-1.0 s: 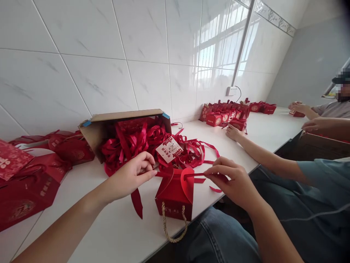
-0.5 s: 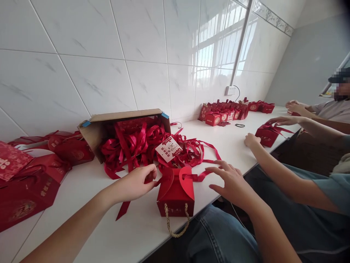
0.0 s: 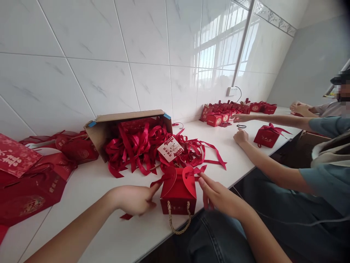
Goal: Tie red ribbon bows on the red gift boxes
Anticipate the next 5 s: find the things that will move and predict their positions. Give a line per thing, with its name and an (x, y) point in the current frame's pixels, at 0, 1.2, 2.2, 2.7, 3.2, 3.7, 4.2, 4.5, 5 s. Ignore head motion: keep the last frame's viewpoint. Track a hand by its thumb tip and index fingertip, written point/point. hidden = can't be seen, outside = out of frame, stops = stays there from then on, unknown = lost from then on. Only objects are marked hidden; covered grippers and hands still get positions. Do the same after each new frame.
red gift box with gold rope handle: (179, 191) (183, 197) (176, 202) (176, 201) (182, 203) (187, 207) (182, 199) (183, 199) (181, 196)
red satin ribbon: (180, 174) (181, 166) (175, 171) (176, 142) (179, 146) (179, 139) (180, 182) stops
right hand: (199, 177)/(193, 178) (190, 107)/(191, 126) (185, 109)/(178, 116) (181, 128)/(170, 124) (186, 144)/(177, 147) (191, 141)/(179, 138) (233, 171)/(236, 180) (211, 165)/(208, 159) (189, 175)/(195, 182)

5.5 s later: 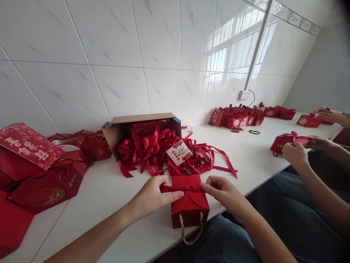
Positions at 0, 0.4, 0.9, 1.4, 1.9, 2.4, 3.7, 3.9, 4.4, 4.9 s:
red gift box with gold rope handle: (189, 202) (191, 202) (197, 206) (196, 207) (193, 205) (193, 206) (192, 211) (191, 209) (195, 206) (195, 201)
red satin ribbon: (187, 189) (191, 188) (201, 179) (199, 180) (193, 184) (189, 180) (193, 181) (194, 183) (195, 177) (197, 176)
left hand: (183, 193)/(166, 192) (184, 192)/(169, 186) (201, 188)/(192, 181) (193, 180)/(195, 182) (185, 186)/(176, 179) (190, 181)/(181, 191) (195, 185)/(191, 184) (195, 185)/(192, 185) (191, 176)/(192, 177) (196, 180)/(193, 180)
right hand: (200, 183)/(212, 193) (215, 182)/(221, 193) (213, 180)/(205, 173) (196, 183)/(191, 183) (197, 183)/(190, 188) (193, 182)/(188, 181) (195, 186)/(192, 182) (196, 184)/(193, 186) (195, 181)/(192, 189) (197, 176)/(191, 179)

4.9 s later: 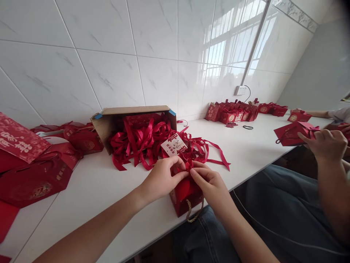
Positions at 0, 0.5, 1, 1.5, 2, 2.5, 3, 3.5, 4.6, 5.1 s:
red gift box with gold rope handle: (186, 191) (178, 201) (176, 202) (178, 201) (177, 202) (179, 200) (182, 202) (179, 203) (180, 204) (184, 205)
red satin ribbon: (189, 168) (185, 178) (179, 182) (178, 188) (178, 190) (181, 188) (188, 185) (186, 187) (186, 188) (187, 190)
left hand: (188, 172)/(185, 171) (183, 183)/(181, 183) (176, 182)/(182, 184) (174, 178)/(176, 181) (181, 186)/(172, 186) (183, 179)/(171, 180) (187, 183)/(175, 184) (187, 184)/(177, 183) (187, 188)/(181, 188) (186, 188)/(178, 190)
right hand: (190, 168)/(183, 171) (193, 175)/(190, 175) (195, 186)/(177, 183) (197, 192)/(173, 197) (197, 193)/(172, 197) (195, 188)/(178, 190) (192, 179)/(194, 183) (192, 179)/(195, 177) (201, 175)/(214, 183) (201, 178)/(210, 183)

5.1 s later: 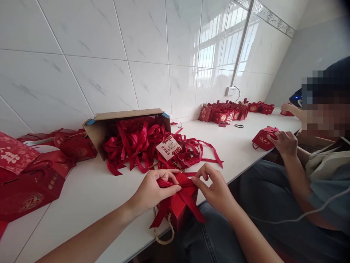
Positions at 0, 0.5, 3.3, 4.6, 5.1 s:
red gift box with gold rope handle: (177, 201) (176, 204) (238, 140) stops
red satin ribbon: (180, 187) (172, 194) (244, 133) stops
red satin ribbon: hidden hidden (214, 152) (282, 128) hidden
left hand: (181, 187)/(173, 189) (167, 174)/(165, 179) (163, 205)/(172, 199) (166, 191)/(158, 165) (160, 196)/(157, 165)
right hand: (195, 177)/(204, 181) (194, 220)/(182, 170) (207, 137)/(208, 134) (284, 115)/(271, 119) unknown

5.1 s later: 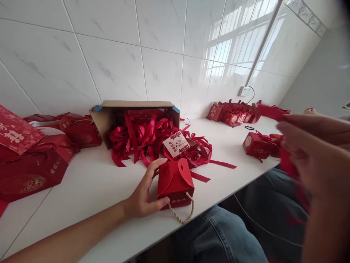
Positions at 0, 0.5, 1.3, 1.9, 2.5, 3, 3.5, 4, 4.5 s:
red gift box with gold rope handle: (176, 184) (179, 184) (179, 187) (180, 189) (176, 190) (180, 187) (184, 186) (184, 191) (184, 191)
red satin ribbon: hidden hidden (208, 180) (209, 182) (201, 185) (214, 158) (224, 195) (192, 188) (175, 167)
left hand: (167, 196)/(166, 162) (171, 199)/(172, 163) (176, 190)/(182, 176) (184, 174)/(186, 169) (180, 163)/(182, 165) (176, 179)/(166, 175) (175, 172)/(175, 167) (171, 169)/(175, 164) (173, 167)/(170, 172)

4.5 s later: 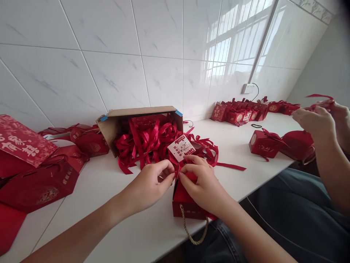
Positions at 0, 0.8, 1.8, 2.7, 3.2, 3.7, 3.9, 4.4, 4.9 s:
red gift box with gold rope handle: (191, 197) (193, 193) (194, 193) (191, 192) (195, 198) (196, 211) (196, 214) (202, 217) (207, 219)
red satin ribbon: (180, 174) (197, 174) (193, 174) (195, 173) (197, 174) (198, 180) (197, 181) (203, 179) (204, 121)
left hand: (178, 173)/(176, 179) (181, 170)/(177, 176) (165, 170)/(170, 178) (163, 191)/(171, 188) (159, 132)/(169, 133) (150, 108)/(161, 117) (156, 107)/(167, 113) (182, 98)/(180, 103) (214, 107)/(189, 99)
right hand: (181, 175)/(178, 182) (207, 182)/(210, 180) (209, 172)/(220, 188) (223, 184)/(218, 167) (245, 147)/(239, 142) (248, 133)/(246, 136) (249, 129)/(247, 134) (237, 105)/(232, 112) (211, 108)/(199, 112)

